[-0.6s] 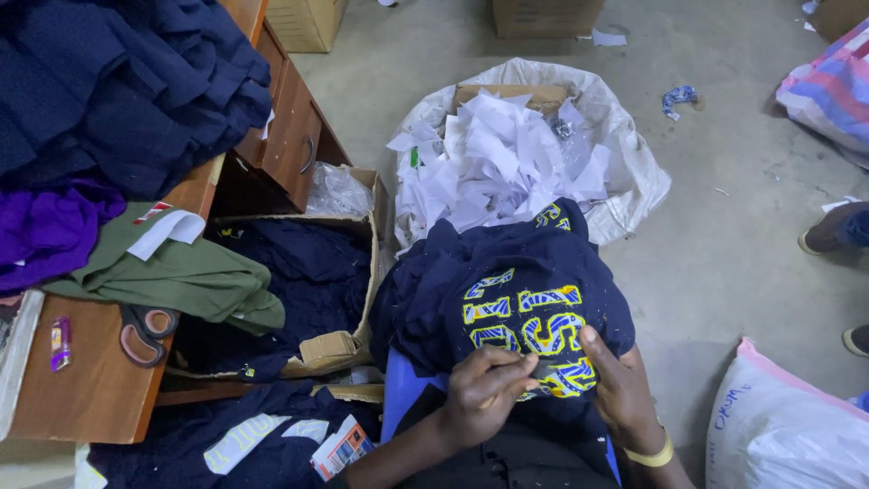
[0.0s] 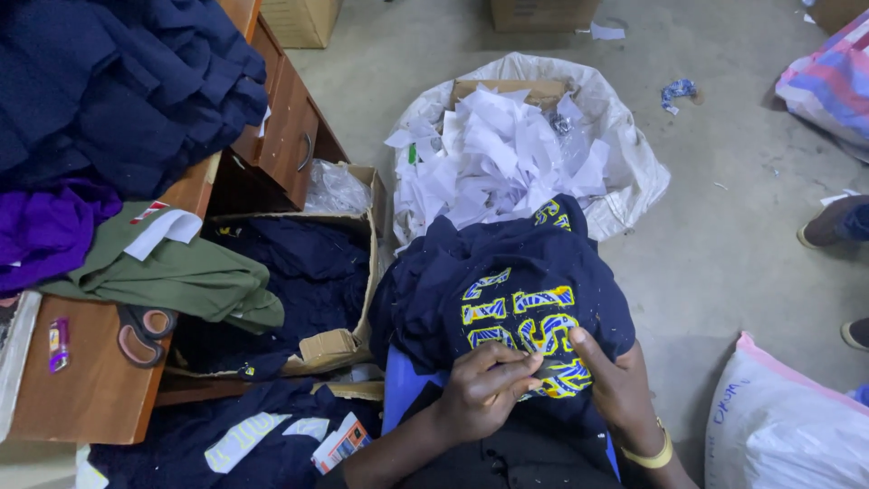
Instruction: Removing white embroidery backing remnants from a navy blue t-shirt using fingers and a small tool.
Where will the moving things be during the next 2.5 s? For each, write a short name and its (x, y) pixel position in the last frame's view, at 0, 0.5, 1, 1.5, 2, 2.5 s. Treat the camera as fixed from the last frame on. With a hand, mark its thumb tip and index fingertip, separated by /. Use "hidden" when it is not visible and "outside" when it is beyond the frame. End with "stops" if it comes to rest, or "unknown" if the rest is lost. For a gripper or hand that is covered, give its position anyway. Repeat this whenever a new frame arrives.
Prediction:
small thin metal tool: (546, 359) (550, 364) (546, 382) (552, 382) (543, 379) (487, 320)
left hand: (537, 377)/(539, 356) (539, 377)/(545, 361) (535, 386)/(540, 370) (542, 393)/(547, 381) (535, 390)/(541, 376) (492, 336)/(490, 307)
right hand: (575, 328)/(570, 293) (571, 325)/(567, 291) (562, 325)/(560, 289) (552, 329)/(547, 295) (548, 334)/(538, 315) (579, 315)/(571, 283)

